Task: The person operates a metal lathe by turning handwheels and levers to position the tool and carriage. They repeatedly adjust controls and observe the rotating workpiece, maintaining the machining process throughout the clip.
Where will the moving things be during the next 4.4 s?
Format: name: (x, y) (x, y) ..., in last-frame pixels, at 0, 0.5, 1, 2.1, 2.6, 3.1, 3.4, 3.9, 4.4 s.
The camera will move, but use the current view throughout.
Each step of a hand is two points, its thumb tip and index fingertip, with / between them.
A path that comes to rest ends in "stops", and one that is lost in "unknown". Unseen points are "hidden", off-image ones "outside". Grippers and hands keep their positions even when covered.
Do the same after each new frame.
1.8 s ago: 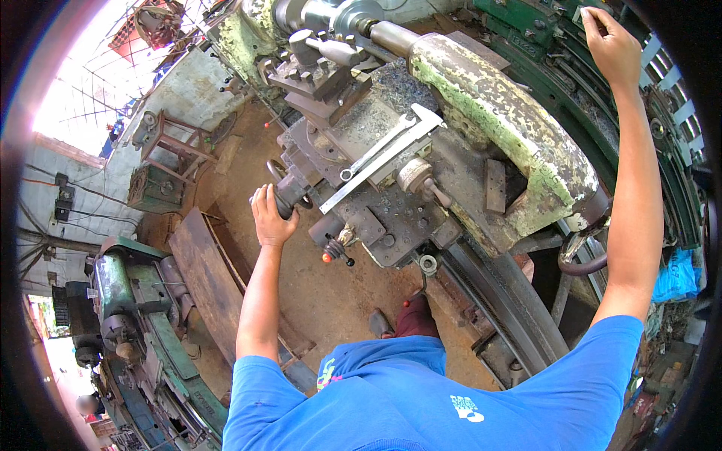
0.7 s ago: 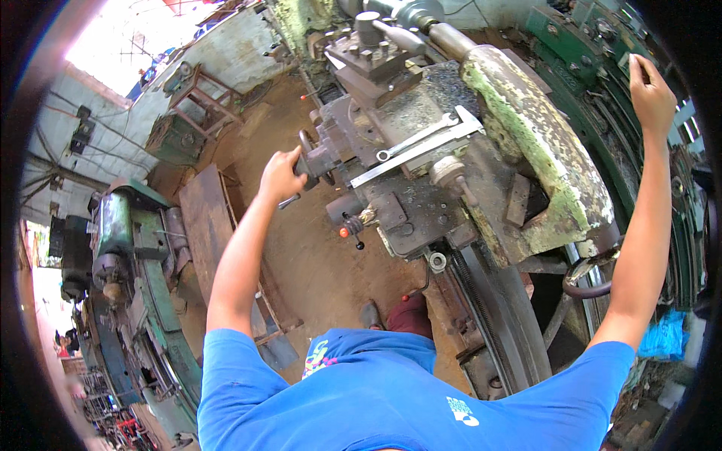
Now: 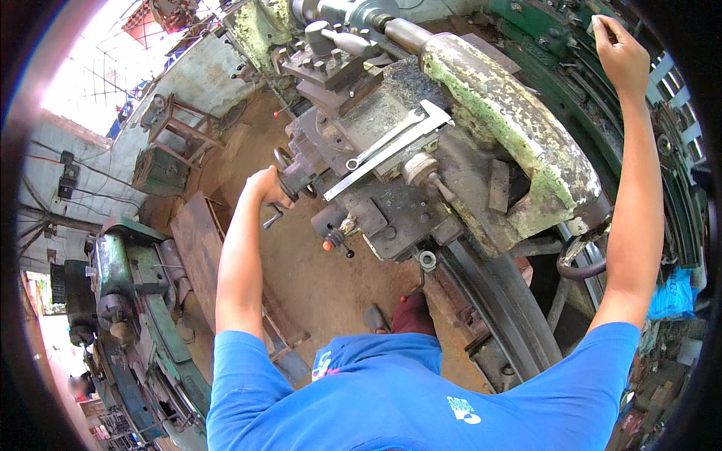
left hand: (289, 207)/(272, 177) (290, 208)/(272, 177) (289, 206)/(272, 177) (290, 204)/(271, 173) (289, 200)/(270, 172) (289, 198)/(270, 173) (287, 196)/(271, 173) (283, 191)/(271, 173) (289, 204)/(273, 174)

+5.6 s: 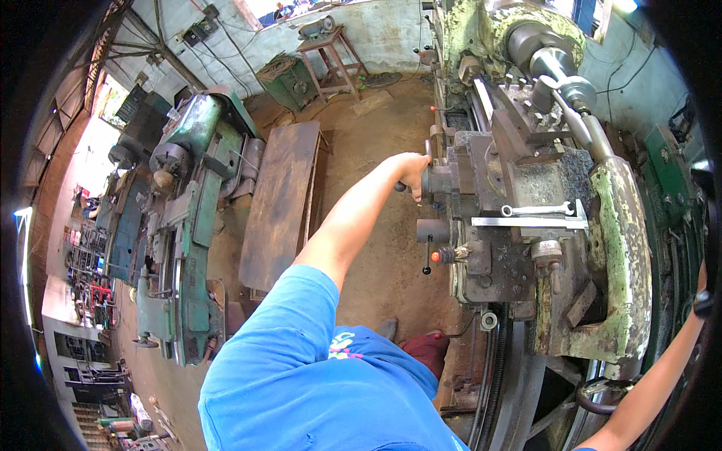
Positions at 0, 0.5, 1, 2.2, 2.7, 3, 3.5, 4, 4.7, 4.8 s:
left hand: (414, 201)/(424, 166) (420, 201)/(429, 163) (415, 203)/(426, 160) (425, 193)/(433, 164) (428, 189)/(436, 161) (426, 186)/(434, 161) (421, 191)/(427, 162) (406, 192)/(419, 165) (410, 197)/(417, 169) (410, 198)/(417, 167)

